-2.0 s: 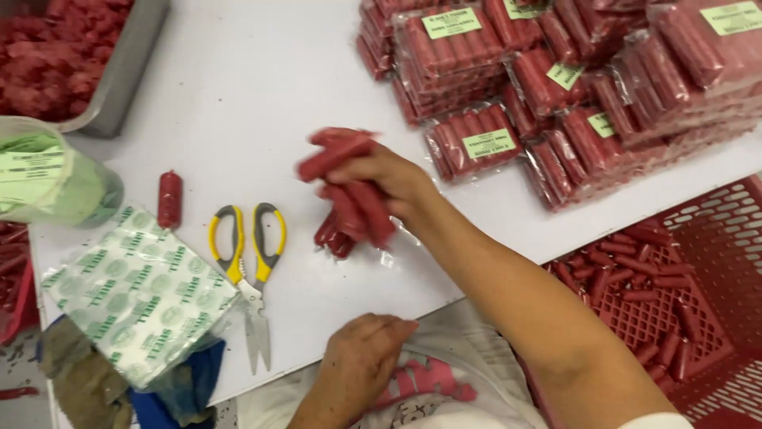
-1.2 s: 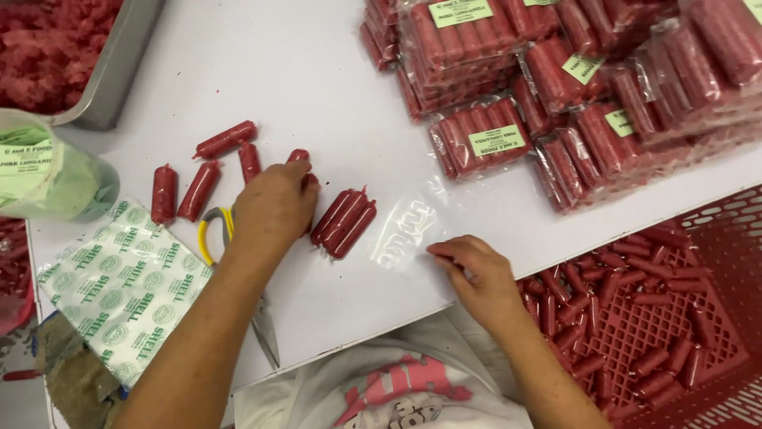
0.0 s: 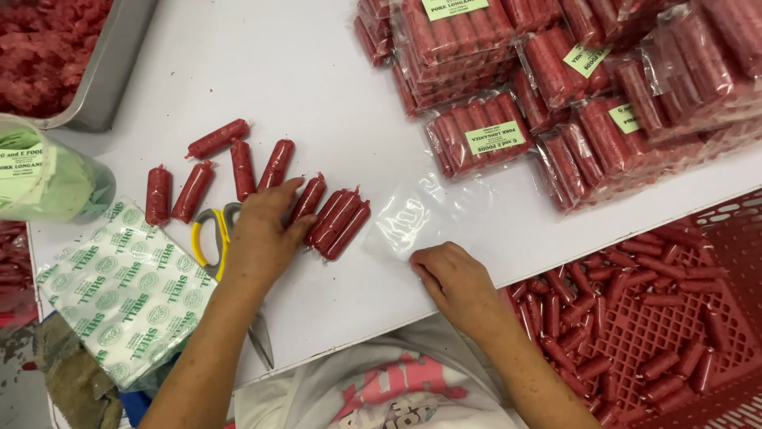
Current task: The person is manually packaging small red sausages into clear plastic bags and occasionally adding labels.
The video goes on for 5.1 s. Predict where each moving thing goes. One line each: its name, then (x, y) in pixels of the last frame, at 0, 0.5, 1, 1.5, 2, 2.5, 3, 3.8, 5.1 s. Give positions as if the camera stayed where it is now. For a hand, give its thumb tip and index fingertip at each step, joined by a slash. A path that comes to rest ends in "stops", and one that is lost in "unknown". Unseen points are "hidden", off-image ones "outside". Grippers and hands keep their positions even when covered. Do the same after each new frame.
clear plastic bag: (426, 217) (426, 218) (430, 217) (428, 233) (422, 259) (412, 271) (386, 270) (379, 270) (365, 270)
bunch of red sausages: (339, 223) (351, 210) (419, 333) (387, 297) (383, 300) (376, 330) (409, 262) (396, 265) (391, 265)
red sausage: (308, 200) (328, 206) hidden hidden hidden hidden hidden hidden hidden
red sausage: (243, 170) (243, 170) (243, 170) (243, 170) (243, 170) (243, 170) (243, 170) (243, 170) (321, 319)
left hand: (310, 220)/(300, 179) (362, 247)/(368, 214) (402, 352)/(432, 296) (397, 318)/(379, 279) (386, 329)/(388, 289) (362, 389)/(382, 287) (364, 314)/(373, 252) (355, 321)/(390, 271) (313, 339)/(314, 316)
right hand: (416, 269)/(412, 263) (405, 277)/(401, 266) (419, 293)/(402, 251) (438, 323)/(389, 269) (398, 342)/(362, 289) (401, 353)/(367, 289) (380, 358)/(351, 360) (414, 265)/(410, 244) (415, 262)/(411, 233)

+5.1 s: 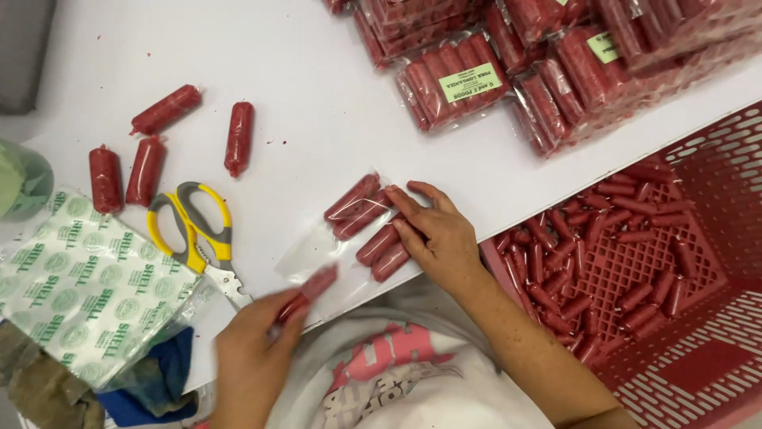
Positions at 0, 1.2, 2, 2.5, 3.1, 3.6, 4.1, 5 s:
clear plastic bag: (348, 238) (390, 224) (390, 224) (390, 224) (418, 221) (395, 233) (403, 219) (381, 232)
bunch of red sausages: (374, 229) (405, 210) (405, 210) (405, 210) (422, 210) (403, 212) (407, 213) (402, 232)
left hand: (301, 314)/(299, 291) outside (72, 393)/outside outside/(32, 428) (379, 274)/(366, 286) (364, 282)/(357, 250) (395, 262)/(394, 250) outside
right hand: (399, 222)/(392, 193) (474, 228)/(444, 196) (446, 287)/(436, 253) (440, 283)/(437, 247) (435, 283)/(400, 246) (427, 286)/(423, 253) (441, 260)/(416, 234) (408, 238)/(401, 200)

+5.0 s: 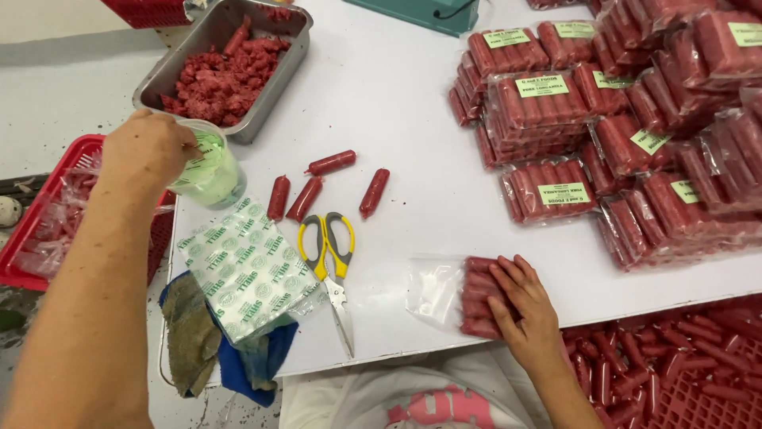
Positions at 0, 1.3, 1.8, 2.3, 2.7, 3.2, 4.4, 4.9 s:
clear plastic bag: (462, 294) (471, 291) (438, 308) (457, 307) (464, 313) (469, 309) hidden hidden
bunch of red sausages: (485, 297) (500, 292) (476, 315) (456, 312) (469, 316) (479, 311) hidden hidden
green paper label: (200, 145) (493, 288) (480, 308) hidden hidden hidden hidden hidden
left hand: (201, 154)/(194, 152) (484, 283)/(471, 288) (426, 337)/(420, 340) (450, 326)/(450, 300) (492, 348)/(482, 305) (470, 324)/(481, 291) (361, 305)/(357, 277) unknown
right hand: (494, 299)/(493, 267) (497, 342)/(491, 261) (424, 277)/(418, 272) (533, 297)/(518, 297) (524, 285)/(519, 290) (506, 309)/(526, 252) (500, 326)/(489, 312) (308, 312)/(286, 307)

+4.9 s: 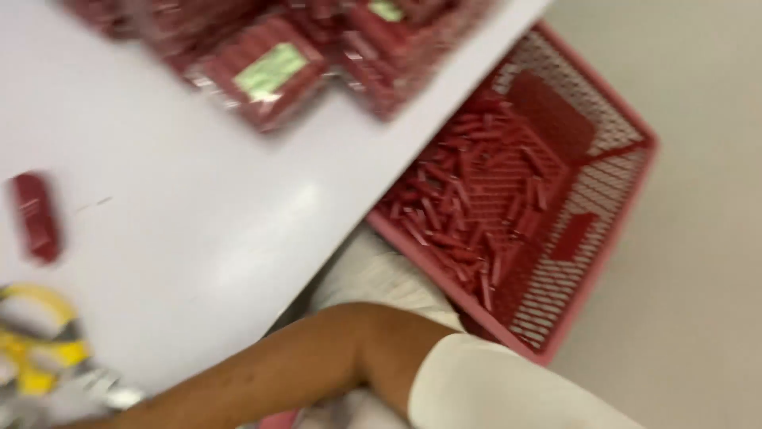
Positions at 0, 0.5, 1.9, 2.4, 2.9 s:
clear plastic bag: hidden hidden (253, 201) (273, 198) (270, 202)
right hand: outside (136, 235)/(129, 253) (284, 266)/(279, 258) (301, 271)/(275, 266) (296, 271)/(262, 270)

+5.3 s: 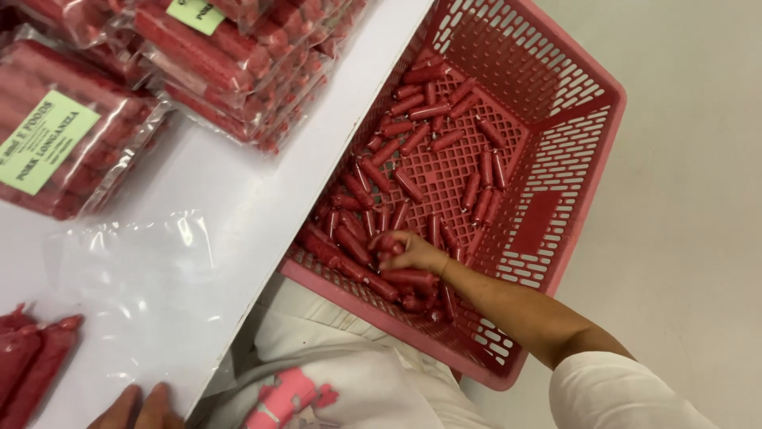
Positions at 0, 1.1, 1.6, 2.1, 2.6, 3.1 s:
handful of red sausages: (399, 262) outside outside hidden hidden hidden
handful of red sausages: hidden hidden hidden (386, 260) (385, 269) (440, 231)
right hand: (383, 270)/(372, 247) outside (367, 257)/(367, 216) (366, 277)/(363, 227) (366, 276)/(355, 235) (440, 244)/(433, 204)

